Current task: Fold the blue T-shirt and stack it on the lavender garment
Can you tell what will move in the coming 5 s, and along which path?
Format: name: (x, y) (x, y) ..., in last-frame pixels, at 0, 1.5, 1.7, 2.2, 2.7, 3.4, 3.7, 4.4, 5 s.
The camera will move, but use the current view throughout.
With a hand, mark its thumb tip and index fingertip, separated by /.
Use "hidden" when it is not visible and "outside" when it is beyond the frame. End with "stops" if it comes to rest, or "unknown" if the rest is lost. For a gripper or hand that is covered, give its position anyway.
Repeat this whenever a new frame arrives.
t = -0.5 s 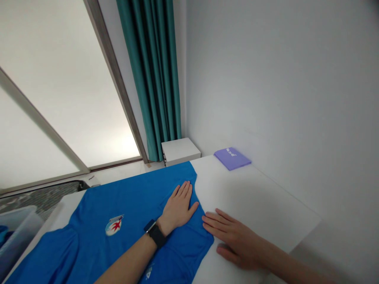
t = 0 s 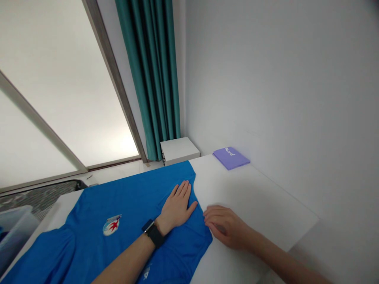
left hand: (195, 203)/(192, 186) (199, 218)/(200, 196) (203, 224)/(205, 202) (204, 225)/(205, 201) (206, 230)/(204, 200) (206, 253)/(205, 215) (200, 265)/(204, 226) (174, 229)/(178, 204) (164, 231)/(169, 208)
right hand: (209, 227)/(203, 231) (211, 232)/(210, 237) (212, 237)/(211, 241) (214, 233)/(214, 243) (213, 239)/(215, 248) (216, 241)/(215, 250) (216, 241)/(216, 250) (199, 210)/(191, 201) (180, 210)/(178, 194)

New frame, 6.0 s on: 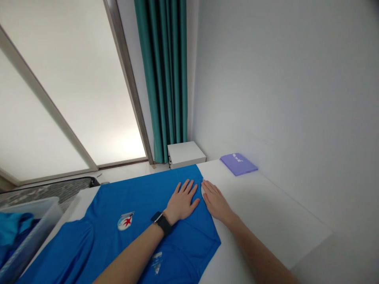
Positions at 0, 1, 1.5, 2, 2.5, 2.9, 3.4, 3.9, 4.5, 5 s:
left hand: (200, 200)/(198, 185) (201, 201)/(198, 186) (201, 201)/(198, 186) (200, 200)/(197, 184) (193, 196)/(195, 184) (196, 212)/(196, 194) (173, 220)/(177, 200) (130, 256)/(135, 225) outside/(145, 252) outside/(147, 254)
right hand: (204, 193)/(200, 183) (207, 188)/(202, 179) (200, 185)/(196, 177) (202, 185)/(197, 176) (198, 218)/(195, 199) (198, 217)/(196, 199) (198, 215)/(197, 198) (203, 210)/(200, 195) (173, 254)/(173, 223) (176, 259)/(176, 226)

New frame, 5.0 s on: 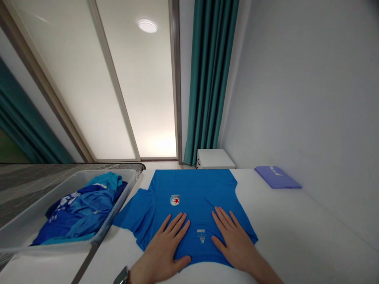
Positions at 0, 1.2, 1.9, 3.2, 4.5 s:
left hand: (187, 260)/(192, 223) (187, 260)/(191, 222) (148, 200)/(153, 198) (127, 200)/(130, 194) (156, 183)/(159, 180)
right hand: (212, 236)/(211, 213) (214, 239)/(212, 215) (171, 207)/(165, 203) (146, 195)/(140, 193) (161, 184)/(158, 190)

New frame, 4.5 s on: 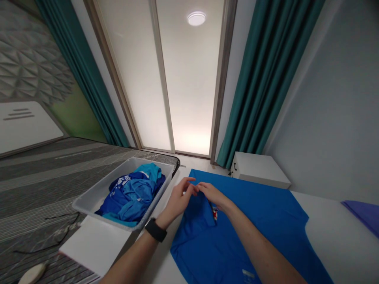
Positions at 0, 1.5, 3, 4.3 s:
right hand: (197, 187)/(194, 192) (219, 201)/(216, 182) (203, 264)/(193, 259) (226, 209)/(223, 210)

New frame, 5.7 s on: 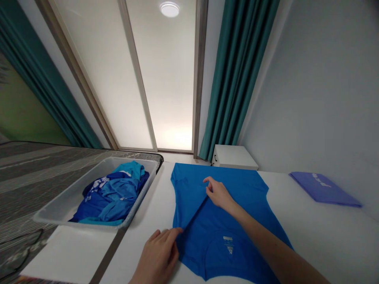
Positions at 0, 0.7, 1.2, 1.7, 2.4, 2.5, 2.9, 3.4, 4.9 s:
left hand: (171, 244)/(184, 234) (178, 228)/(182, 230) (183, 180)/(185, 177) (181, 181)/(183, 176) (181, 181)/(183, 177) (181, 181)/(183, 177) (177, 180)/(180, 176) (175, 180)/(179, 177) (173, 181)/(177, 180)
right hand: (208, 188)/(203, 184) (221, 190)/(215, 189) (232, 192)/(227, 192) (221, 200)/(215, 200) (238, 191)/(231, 188) (236, 191)/(230, 190) (218, 198)/(215, 201) (214, 198)/(214, 202) (191, 179)/(186, 178)

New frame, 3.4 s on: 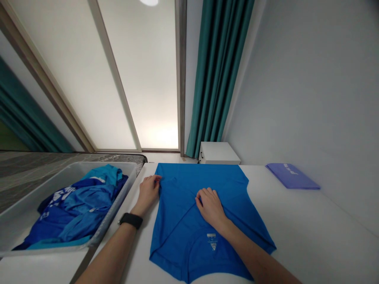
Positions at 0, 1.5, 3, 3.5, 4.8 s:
right hand: (198, 196)/(198, 200) (174, 179)/(169, 179) (170, 177)/(170, 179) (171, 182)/(167, 174) (179, 188)/(177, 177)

